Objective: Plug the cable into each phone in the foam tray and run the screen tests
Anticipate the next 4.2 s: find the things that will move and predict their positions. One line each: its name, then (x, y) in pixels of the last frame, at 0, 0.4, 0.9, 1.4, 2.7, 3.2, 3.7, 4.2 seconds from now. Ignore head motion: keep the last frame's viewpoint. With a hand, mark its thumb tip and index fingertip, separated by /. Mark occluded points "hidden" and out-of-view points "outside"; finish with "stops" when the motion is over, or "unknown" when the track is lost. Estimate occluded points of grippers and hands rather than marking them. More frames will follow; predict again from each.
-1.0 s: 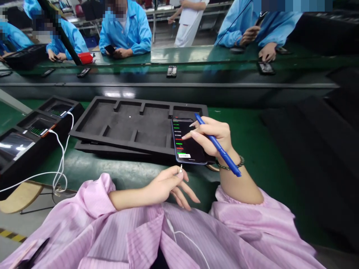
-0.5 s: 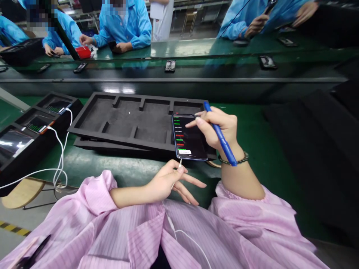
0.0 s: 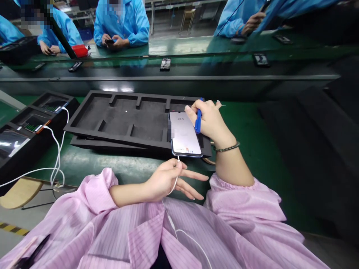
blue pen: (199, 117) (199, 118) (199, 115) (205, 132) (215, 135) (207, 135) (214, 133) (237, 164)
white earphone cable: (168, 205) (161, 197) (160, 194) (161, 185) hidden hidden (160, 162) (164, 167)
blue-edged smartphone: (185, 134) (182, 134) (182, 133) (182, 124) stops
left hand: (185, 158)/(182, 168) (178, 161)/(178, 162) (181, 161)/(178, 170) (160, 219)/(167, 220) unknown
right hand: (184, 108)/(193, 116) (185, 108)/(196, 115) (188, 105)/(198, 114) (180, 123)/(187, 132) (185, 123)/(178, 131) (178, 128)/(174, 134) (190, 118)/(182, 129) (212, 147)/(210, 160)

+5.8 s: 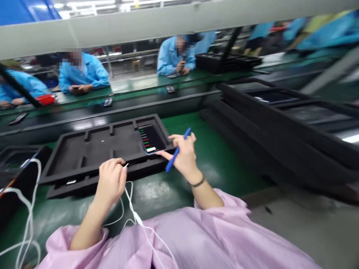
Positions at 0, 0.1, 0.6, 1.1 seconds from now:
blue pen: (178, 150) (174, 148) (184, 137) outside
white earphone cable: (132, 205) (130, 207) (148, 202) (151, 208)
left hand: (123, 168)/(125, 173) (123, 167)/(123, 172) (130, 163)/(123, 168) (128, 160)/(123, 168)
right hand: (157, 149)/(171, 148) (155, 146)/(168, 143) (168, 133)/(184, 130) outside

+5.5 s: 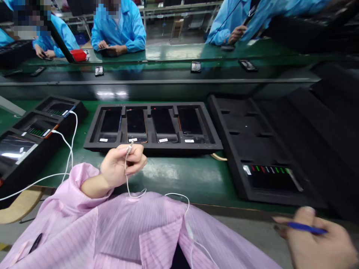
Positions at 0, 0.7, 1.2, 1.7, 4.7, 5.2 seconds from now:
blue pen: (307, 228) (233, 160) (270, 174) hidden hidden (206, 110)
white earphone cable: (168, 195) (167, 191) (162, 193) (126, 203) (102, 156) (123, 204)
masking tape roll: (219, 156) (226, 145) hidden (101, 215) hidden hidden
left hand: (131, 132)/(124, 159) (157, 156)/(155, 163) (158, 152)/(155, 164) (141, 182)/(152, 148) (64, 131)/(84, 136) (109, 153)/(125, 162)
right hand: (296, 203)/(298, 222) (220, 153)/(229, 159) (244, 156)/(260, 163) unknown

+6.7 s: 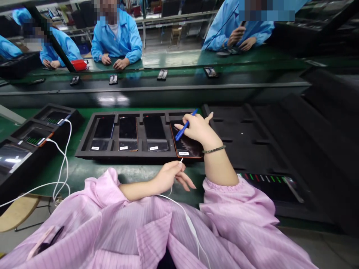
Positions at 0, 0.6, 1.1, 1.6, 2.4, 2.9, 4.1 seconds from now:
blue pen: (186, 126) (185, 126) (187, 125) (199, 115) (196, 129) (195, 128) (213, 136)
white earphone cable: (171, 200) (175, 195) (176, 188) (175, 191) (177, 183) (173, 198) (173, 198)
left hand: (187, 160)/(181, 170) (186, 167)/(186, 164) (180, 185)/(167, 187) (186, 235)/(186, 228) (180, 232)/(186, 239) (160, 150)/(166, 141) (149, 153)/(163, 148)
right hand: (176, 125)/(184, 126) (173, 123)/(184, 126) (176, 120)/(186, 124) (188, 108)/(196, 117) (182, 132)/(194, 131) (181, 134)/(193, 129) (201, 123)/(208, 130)

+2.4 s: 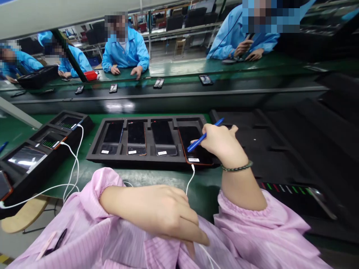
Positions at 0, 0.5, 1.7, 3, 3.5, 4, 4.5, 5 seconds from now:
blue pen: (205, 135) (205, 135) (224, 143) (255, 158) (239, 160) (225, 162) (235, 163) (253, 170)
white earphone cable: (187, 191) (183, 207) stops
smartphone with purple wallpaper: (163, 138) (163, 138) (163, 138) (163, 143) (162, 147) (162, 144) stops
orange-edged smartphone: (136, 137) (136, 137) (136, 137) (136, 137) (136, 137) (136, 137) (134, 138) (135, 145)
left hand: (194, 242)/(201, 252) (170, 154)/(176, 146) (161, 157)/(174, 152) (169, 134)/(168, 120) (171, 138)/(169, 120) (166, 133)/(158, 118) (146, 136)/(137, 123) (143, 140)/(140, 127)
right hand: (191, 139)/(203, 138) (190, 140)/(202, 135) (211, 129)/(218, 136) (249, 140)/(226, 145) unknown

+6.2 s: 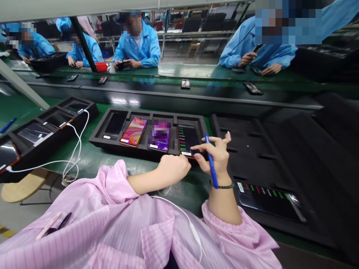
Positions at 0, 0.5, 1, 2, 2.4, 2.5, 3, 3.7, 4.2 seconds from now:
blue pen: (211, 161) (209, 160) (198, 146) (162, 122) (183, 139) (179, 149) stops
white earphone cable: (168, 200) (169, 199) (150, 191) (150, 188) stops
left hand: (186, 161)/(181, 164) (192, 179)/(178, 191) (157, 152)/(153, 165) (157, 163)/(151, 160) unknown
right hand: (194, 152)/(192, 149) (185, 155)/(195, 154) (181, 137)/(187, 131) (155, 120)/(159, 122) (164, 127)/(167, 133) (166, 135)/(166, 141) (173, 138)/(170, 137) (168, 141)/(168, 138) (171, 142)/(174, 143)

